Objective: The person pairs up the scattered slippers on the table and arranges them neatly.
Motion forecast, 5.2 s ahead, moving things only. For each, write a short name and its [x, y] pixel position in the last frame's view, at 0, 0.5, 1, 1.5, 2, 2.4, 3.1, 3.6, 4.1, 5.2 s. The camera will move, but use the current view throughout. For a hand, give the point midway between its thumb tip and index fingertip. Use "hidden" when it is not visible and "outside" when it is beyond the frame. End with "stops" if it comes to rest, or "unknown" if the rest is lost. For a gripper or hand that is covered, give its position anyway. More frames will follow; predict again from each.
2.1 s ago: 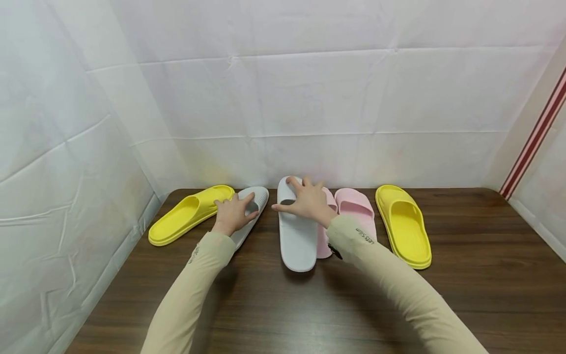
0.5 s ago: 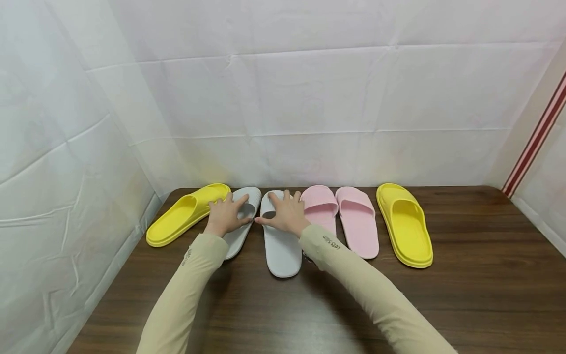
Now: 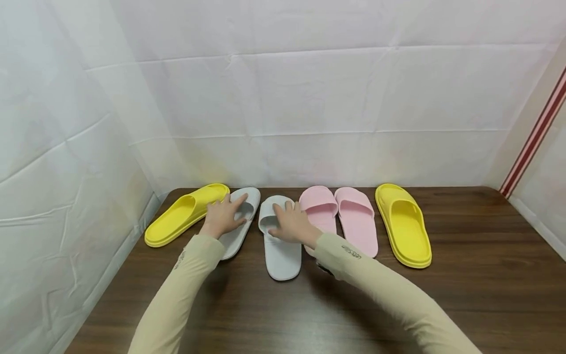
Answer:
gray slipper: [281, 236] [281, 236] [281, 236] [281, 236] [281, 236] [280, 234] [278, 228] [278, 224] stops
left hand: [244, 205] [233, 225] [227, 246] [227, 250] [230, 248] [231, 248] [232, 248] [235, 246] [237, 245] [231, 233]
right hand: [267, 217] [275, 253] [278, 264] [277, 265] [277, 265] [276, 262] [273, 253] [272, 249] [272, 247] [291, 239]

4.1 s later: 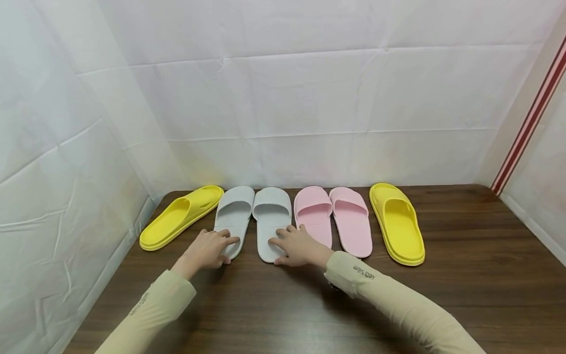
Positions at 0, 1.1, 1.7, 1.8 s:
left hand: [232, 247] [226, 235] [218, 217] [217, 213]
right hand: [268, 248] [286, 240] [307, 226] [311, 223]

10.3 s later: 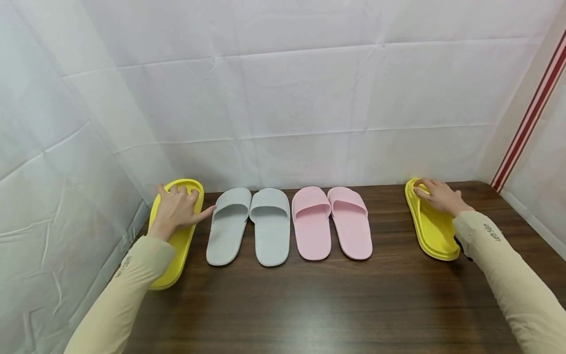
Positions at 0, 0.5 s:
yellow slipper: [173, 232] [196, 231]
left hand: [203, 201] [222, 196]

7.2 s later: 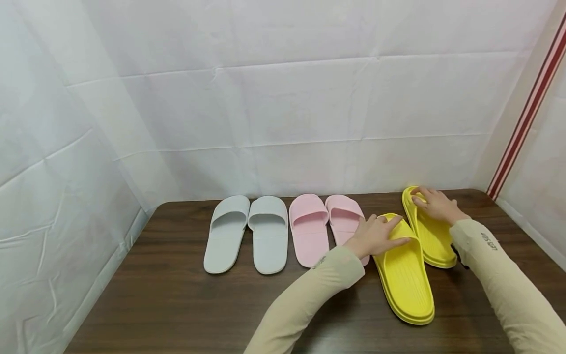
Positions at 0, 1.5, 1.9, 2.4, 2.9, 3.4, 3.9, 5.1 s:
yellow slipper: [401, 265] [400, 266] [400, 266] [400, 265] [398, 257] [395, 246] [391, 235] [387, 227]
left hand: [396, 227] [400, 296] [398, 306] [398, 305] [398, 295] [394, 282] [390, 267] [381, 255]
right hand: [400, 194] [415, 214] [418, 238] [419, 251] [424, 257] stops

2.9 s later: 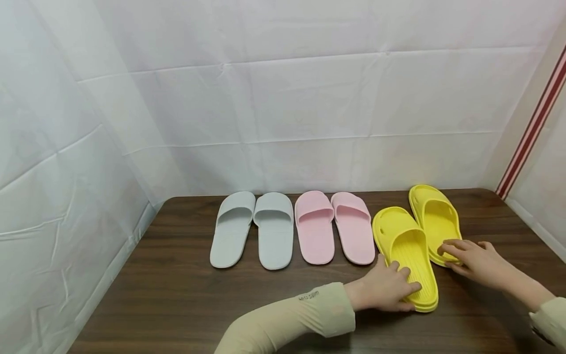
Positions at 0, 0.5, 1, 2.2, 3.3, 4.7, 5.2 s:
yellow slipper: [404, 256] [401, 245] [397, 233] [393, 225] stops
left hand: [403, 293] [399, 280] [396, 265] [387, 253] [394, 265] stops

